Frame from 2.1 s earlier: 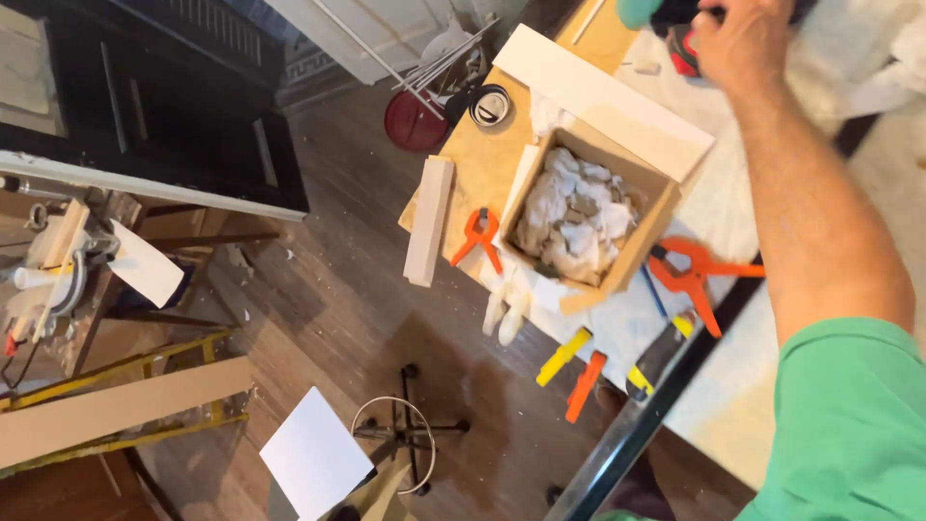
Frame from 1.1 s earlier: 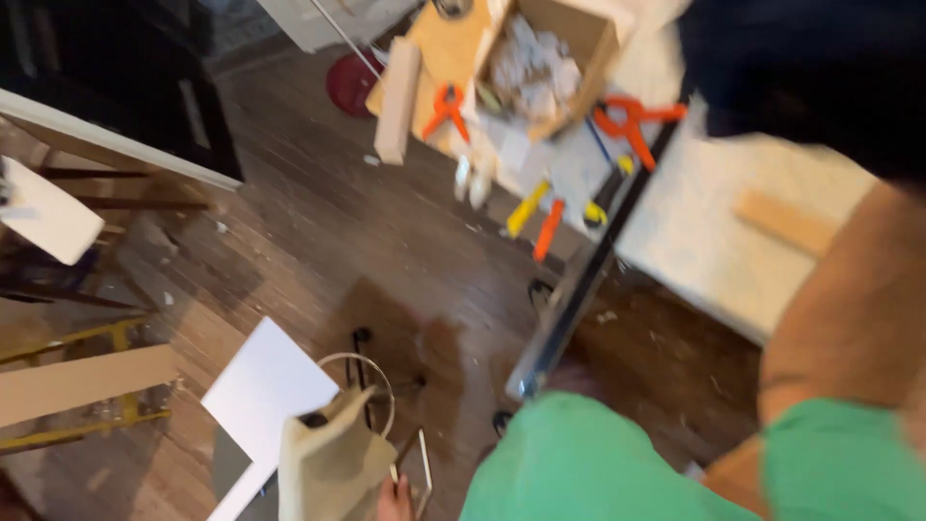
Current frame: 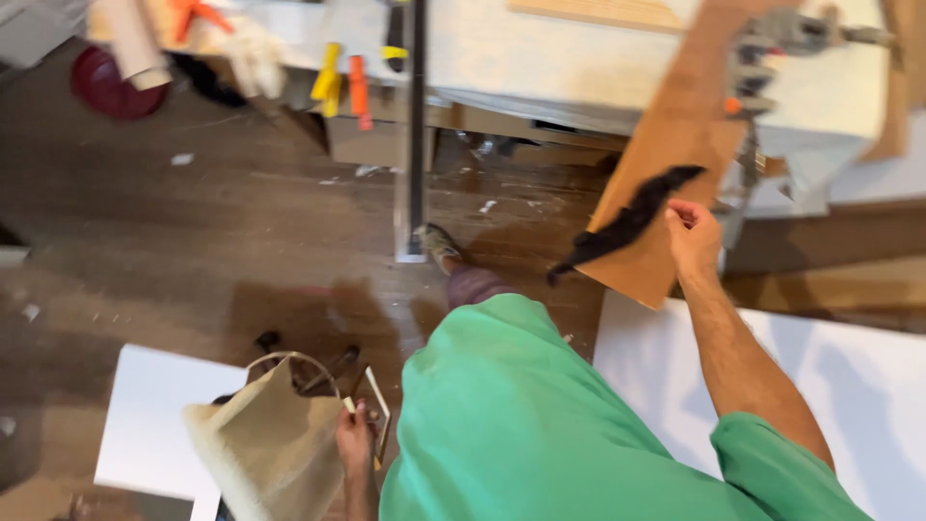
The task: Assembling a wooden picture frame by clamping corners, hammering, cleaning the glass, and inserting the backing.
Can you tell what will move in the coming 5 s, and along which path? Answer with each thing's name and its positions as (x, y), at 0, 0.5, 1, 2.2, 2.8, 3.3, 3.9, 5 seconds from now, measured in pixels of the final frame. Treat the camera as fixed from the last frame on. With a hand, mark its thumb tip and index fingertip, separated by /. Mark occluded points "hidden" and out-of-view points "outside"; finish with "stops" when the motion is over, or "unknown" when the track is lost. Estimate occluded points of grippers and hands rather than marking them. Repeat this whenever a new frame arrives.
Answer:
gold picture frame: (372, 417) (382, 427) (466, 455) (390, 439) (391, 437) (394, 433) (395, 429) (389, 391)
clear spray bottle with white nozzle: (266, 69) (266, 69) (231, 57) (498, 290) (611, 184) (710, 250) (685, 318) (500, 104)
small cream-colored stick: (349, 405) (366, 432) (457, 474) (373, 434) (374, 430) (375, 425) (378, 421) (369, 384)
left hand: (360, 403)/(367, 410) (375, 425)/(388, 430) (462, 466)/(465, 459) (384, 433)/(390, 434) (383, 430)/(388, 424) (384, 427)/(389, 423) (388, 423)/(393, 417) (378, 384)/(385, 391)
right hand: (669, 214)/(667, 204) (299, 138)/(309, 119) (250, 62)/(259, 62) (498, 261)/(485, 235) (675, 126)/(663, 97) (699, 181)/(707, 197) (657, 261)/(653, 277) (487, 86)/(505, 46)

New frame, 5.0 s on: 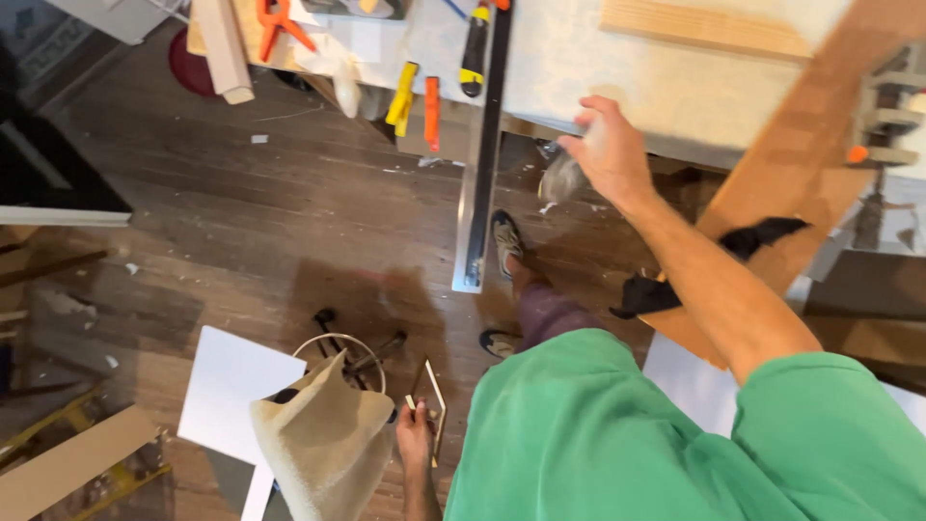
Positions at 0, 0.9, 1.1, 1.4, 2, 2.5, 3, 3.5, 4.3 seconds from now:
gold picture frame: (430, 411) (434, 404) (432, 400) (427, 427) (433, 494) (403, 476) (397, 479) (401, 485) (445, 468)
black cloth: (723, 253) (686, 286) (656, 306) (615, 337) (442, 455) (421, 458) (438, 500) (416, 425) (438, 507)
clear spray bottle with white nozzle: (572, 159) (528, 136) (528, 136) (528, 136) (528, 136) (528, 136) (528, 136) (528, 136) hidden
small cream-colored stick: (411, 402) (420, 399) (418, 405) (422, 433) outside hidden hidden hidden hidden
left hand: (420, 403)/(425, 410) (432, 400)/(436, 399) (432, 408)/(434, 403) (430, 437)/(421, 430) outside/(385, 508) (436, 506)/(396, 488) (447, 489)/(395, 469) (435, 507)/(402, 475) (444, 486)/(435, 477)
right hand: (559, 142)/(585, 98) (711, 296)/(710, 276) (672, 309)/(680, 304) (644, 305)/(625, 298) (457, 459)/(459, 456) (437, 460)/(440, 455) (457, 502)/(460, 497) (428, 426)/(426, 430) (443, 502)/(446, 507)

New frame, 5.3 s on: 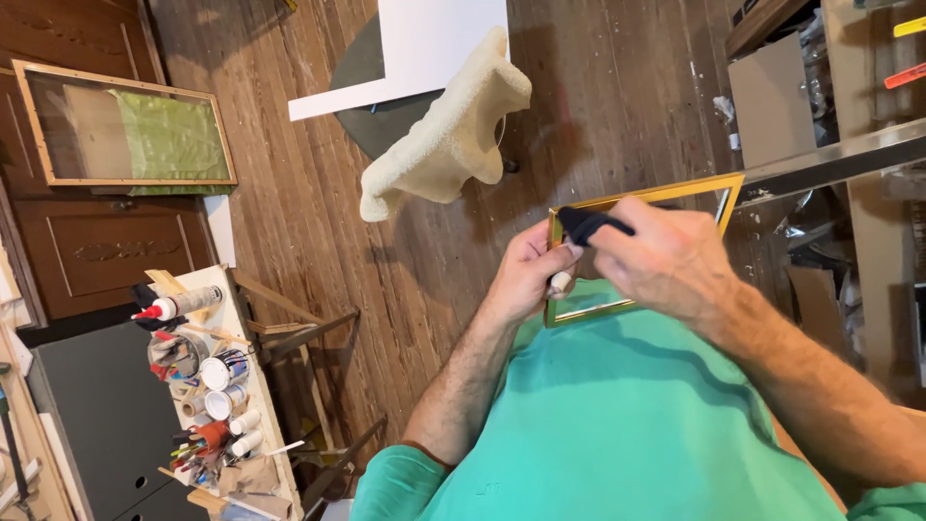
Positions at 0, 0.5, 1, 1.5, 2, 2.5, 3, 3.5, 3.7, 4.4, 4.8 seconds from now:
gold picture frame: (637, 246) (631, 246) (636, 246) (640, 252) (637, 257) (624, 265) (640, 227) (607, 226) (612, 222) (575, 248) (568, 256)
black cloth: (590, 224) (586, 224) (589, 226) (582, 234) (590, 233) (665, 177) (582, 235) (738, 224) (742, 216) (668, 221) (670, 240)
small cream-colored stick: (560, 282) (559, 280) (561, 282) (561, 286) (564, 289) (566, 292) (538, 284) (510, 276) (519, 259) hidden hidden
left hand: (581, 249)/(578, 246) (580, 247)/(577, 246) (581, 248)/(579, 249) (581, 255)/(579, 253) (585, 256)/(583, 255) (587, 254)/(596, 240) (579, 254)/(566, 259) (514, 244)/(515, 259) (509, 237)/(517, 214) (555, 222)/(552, 179) (577, 207)/(587, 188)
right hand: (588, 244)/(600, 249) (583, 241)/(596, 249) (589, 236)/(601, 245) (588, 240)/(596, 254) (593, 242)/(601, 259) (663, 202)/(668, 209) (590, 253)/(583, 240) (713, 224)/(703, 189) (721, 230)/(718, 185) (654, 245)/(674, 204) (670, 261)/(658, 256)

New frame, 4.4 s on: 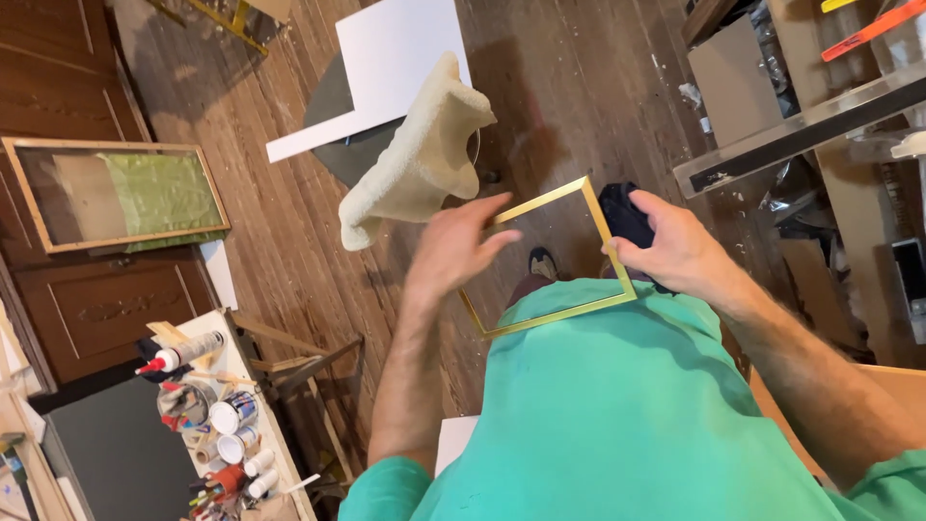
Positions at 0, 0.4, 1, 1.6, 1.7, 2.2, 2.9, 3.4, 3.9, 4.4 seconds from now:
gold picture frame: (543, 258) (537, 266) (562, 213) (591, 189) (591, 190) (582, 183) (585, 182) (586, 194) (583, 205) (621, 215)
black cloth: (627, 220) (631, 238) (631, 224) (667, 151) (671, 180) (605, 259) (619, 238) (595, 271) (662, 174) (600, 205)
left hand: (518, 235)/(511, 195) (537, 218)/(546, 198) (501, 176)/(501, 151) (573, 233)/(569, 224) (575, 244)/(573, 237) (579, 252)/(576, 248) (572, 259)/(574, 254) (573, 253)/(580, 240) (577, 241)/(579, 243) (565, 235)/(554, 172)
right hand: (615, 245)/(631, 203) (634, 258)/(623, 254) (594, 237)/(612, 197) (640, 186)/(661, 169) (652, 206)/(668, 186) (606, 300)/(597, 291) (622, 256)/(613, 247) (593, 296)/(592, 291) (666, 213)/(653, 195) (599, 225)/(602, 223)

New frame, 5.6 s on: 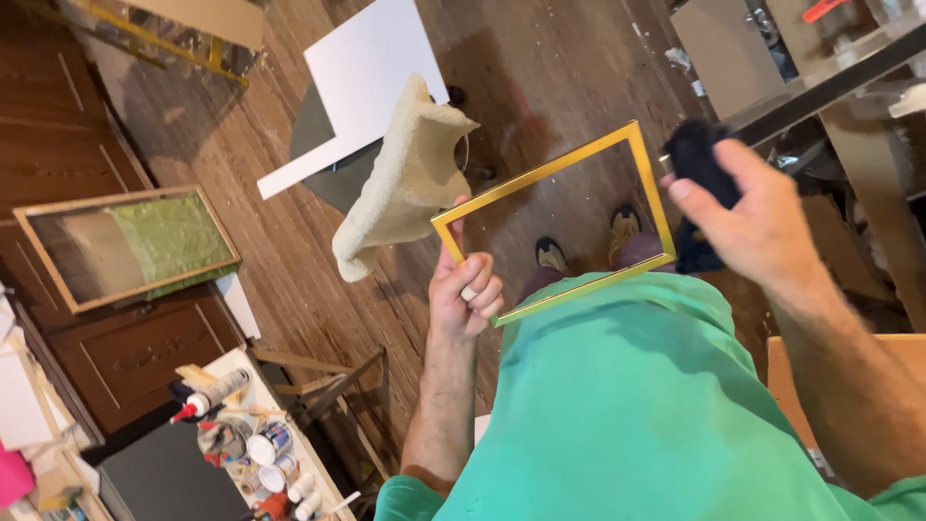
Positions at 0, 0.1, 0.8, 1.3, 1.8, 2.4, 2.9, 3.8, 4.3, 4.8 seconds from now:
gold picture frame: (557, 224) (560, 225) (553, 248) (563, 201) (555, 200) (573, 198) (589, 239) (575, 237) (565, 220) (582, 209)
black cloth: (700, 177) (690, 182) (601, 186) (627, 183) (598, 221) (581, 287) (589, 225) (672, 167) (666, 185) (675, 179)
small cream-colored stick: (469, 292) (468, 292) hidden hidden hidden hidden hidden hidden (504, 262) (505, 234)
left hand: (475, 259)/(457, 201) (476, 259)/(458, 201) (540, 270)/(552, 261) (557, 246)/(566, 243) (553, 242)/(561, 235) (552, 250)/(564, 238) (551, 252)/(566, 246) (534, 258)/(551, 254) (500, 222)/(528, 222) (487, 211)/(508, 205)
right hand: (682, 186)/(692, 171) (671, 192)/(681, 176) (587, 214)/(583, 176) (621, 204)/(618, 189) (609, 230)/(608, 230) (588, 304)/(596, 304) (586, 241)/(603, 251) (666, 194)/(670, 171) (641, 184)/(646, 161) (640, 177)/(648, 151)

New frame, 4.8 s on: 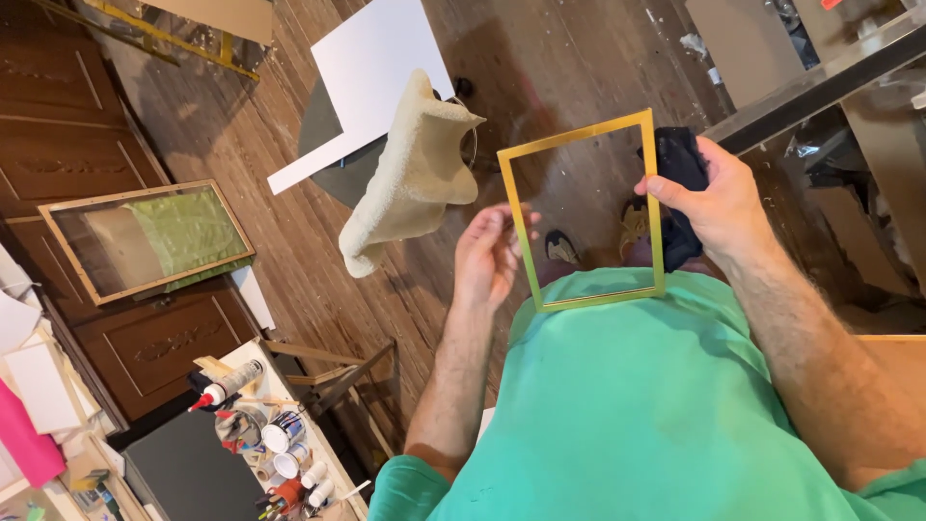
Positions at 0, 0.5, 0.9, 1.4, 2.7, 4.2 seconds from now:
gold picture frame: (586, 211) (589, 209) (611, 178) (607, 197) outside outside
black cloth: (680, 181) (683, 181) (714, 136) (701, 160) (811, 386) outside
small cream-colored stick: (508, 236) (510, 213) (496, 180) hidden hidden hidden
left hand: (491, 213)/(512, 207) (486, 217)/(504, 206) (457, 188)/(498, 189) (522, 205)/(520, 183) outside outside
right hand: (644, 179)/(654, 152) (648, 179)/(656, 157) (673, 141)/(681, 122) (662, 162)/(672, 140) (813, 386)/(809, 374) outside

